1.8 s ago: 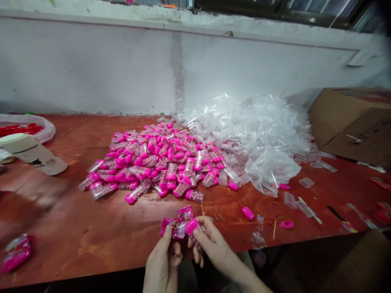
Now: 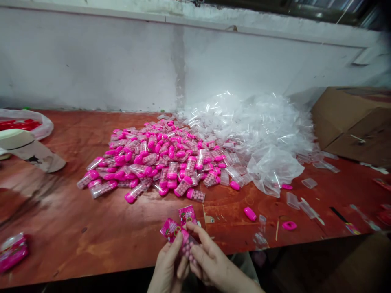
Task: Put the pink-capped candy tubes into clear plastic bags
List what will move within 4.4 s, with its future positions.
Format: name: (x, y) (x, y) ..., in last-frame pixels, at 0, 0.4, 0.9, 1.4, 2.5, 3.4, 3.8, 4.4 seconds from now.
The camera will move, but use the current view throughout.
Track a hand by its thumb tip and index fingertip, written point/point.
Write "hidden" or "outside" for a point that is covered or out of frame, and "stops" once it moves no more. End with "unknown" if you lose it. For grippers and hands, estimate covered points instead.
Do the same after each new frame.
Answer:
pink printed pouch: (172, 231) (175, 234) (180, 236) (169, 238) (38, 236) stops
pink printed pouch: (187, 215) (187, 215) (187, 215) (187, 215) (185, 230) (167, 226) (171, 226) (173, 221)
pink-capped candy tube: (196, 195) (196, 195) (196, 195) (196, 195) (196, 195) (197, 203) (188, 234) (188, 240)
left hand: (184, 233)/(188, 246) (184, 237)/(193, 247) (188, 242)/(193, 260) (172, 242)/(183, 266) (186, 234)/(188, 244) (170, 227)/(166, 243) (175, 228)/(176, 246) (179, 227)/(185, 258)
right hand: (192, 245)/(184, 226) (193, 245)/(185, 226) (191, 235)/(183, 227) (180, 245)/(174, 232) (190, 231)/(184, 224) (200, 204)/(194, 198) (193, 230)/(184, 225) (191, 239)/(188, 218)

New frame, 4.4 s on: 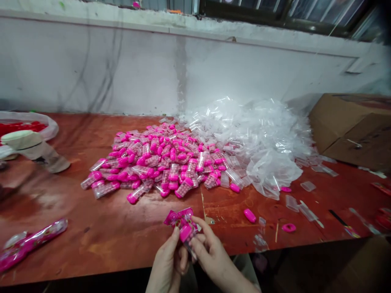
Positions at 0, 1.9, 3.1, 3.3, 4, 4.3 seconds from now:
pink printed pouch: (175, 220) (82, 239) (51, 239) stops
pink printed pouch: (186, 215) (185, 220) (172, 214) (166, 218) (178, 225) (180, 228)
pink-capped candy tube: (183, 189) (183, 189) (183, 187) (187, 188) (195, 222) (198, 223)
left hand: (180, 227)/(186, 258) (112, 233)/(124, 226) (174, 221)/(176, 232) (171, 223)/(170, 235) (186, 229)/(185, 244) (185, 230)/(186, 247)
right hand: (192, 238)/(189, 219) (193, 221)/(189, 216) (180, 189)/(188, 178) (183, 191)/(187, 179) (190, 230)/(188, 214) (192, 227)/(188, 213)

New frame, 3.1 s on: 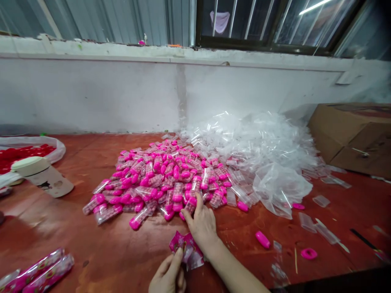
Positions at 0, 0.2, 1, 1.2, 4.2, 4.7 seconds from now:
pink printed pouch: (179, 243) (173, 249) (186, 257) (189, 260) hidden (54, 290)
pink-capped candy tube: (189, 209) (193, 209) (205, 252) (208, 254) hidden hidden
left hand: (182, 251)/(183, 263) (178, 253)/(177, 268) (195, 261)/(195, 279) (194, 262)/(196, 284) unknown
right hand: (186, 210)/(193, 198) (189, 214)/(193, 199) (199, 262)/(196, 241) (201, 258)/(196, 240) unknown

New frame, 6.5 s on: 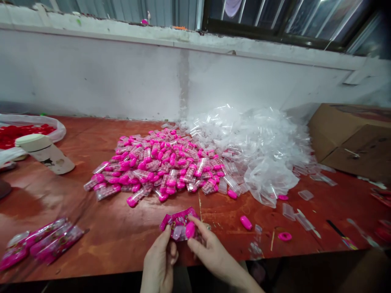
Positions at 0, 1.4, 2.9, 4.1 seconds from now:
pink printed pouch: (172, 227) (175, 225) (181, 231) (83, 234)
pink-capped candy tube: (191, 232) (191, 241) (192, 250) hidden
left hand: (173, 226)/(172, 240) (178, 227)/(180, 255) (186, 233)/(191, 254) (136, 229)/(148, 229)
right hand: (190, 239)/(188, 216) (198, 231)/(188, 222) (193, 237)/(191, 237) (198, 218)/(197, 220)

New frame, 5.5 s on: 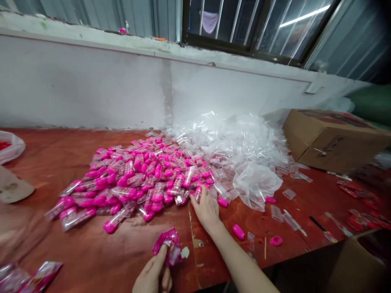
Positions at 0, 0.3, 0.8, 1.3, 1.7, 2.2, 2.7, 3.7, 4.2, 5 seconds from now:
pink printed pouch: (164, 243) (160, 249) (160, 250) (159, 258) (157, 256) (168, 264) (57, 283) stops
pink-capped candy tube: (198, 195) (189, 233) (182, 261) (181, 270) (179, 270) (184, 271) hidden hidden hidden hidden
pink printed pouch: hidden (169, 242) (169, 242) (169, 242) (169, 242) (169, 242) (169, 249) (174, 249) (161, 247) (156, 260)
pink-capped candy tube: (200, 201) (200, 201) (200, 201) (200, 201) (200, 201) (200, 201) (200, 201) (200, 201) (203, 198) (176, 273)
left hand: (168, 247)/(168, 264) (163, 244)/(159, 261) (162, 250)/(164, 272) (170, 257)/(174, 278) (166, 257)/(173, 282) (171, 265)/(181, 287) (86, 269)/(109, 265) unknown
right hand: (195, 194)/(200, 185) (189, 237)/(188, 225) (180, 273)/(181, 252) (176, 283)/(178, 254) (176, 281)/(175, 257) (176, 276)/(173, 255) (177, 250)/(172, 241) (184, 254)/(178, 247) (197, 199)/(198, 196) (177, 280)/(178, 252)

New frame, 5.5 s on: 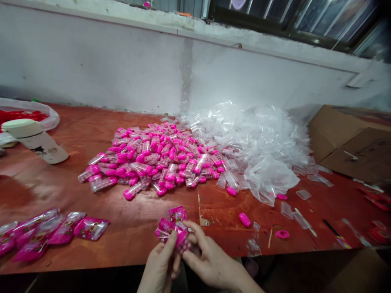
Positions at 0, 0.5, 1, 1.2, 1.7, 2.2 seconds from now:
pink printed pouch: (167, 230) (174, 224) (176, 228) (177, 231) (115, 230) (76, 249)
left hand: (178, 232)/(181, 257) (181, 231)/(187, 249) (184, 234)/(187, 256) (183, 232)/(184, 233) (140, 231)/(127, 220) (167, 230)/(163, 226)
right hand: (185, 255)/(179, 227) (186, 247)/(185, 223) (190, 236)/(183, 229) (191, 234)/(184, 232) (182, 231)/(176, 222) (185, 228)/(176, 218)

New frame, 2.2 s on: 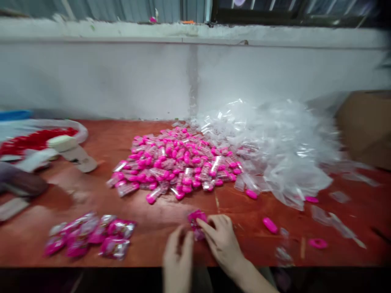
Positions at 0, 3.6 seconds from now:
right hand: (207, 231)/(197, 221) (221, 195)/(217, 198)

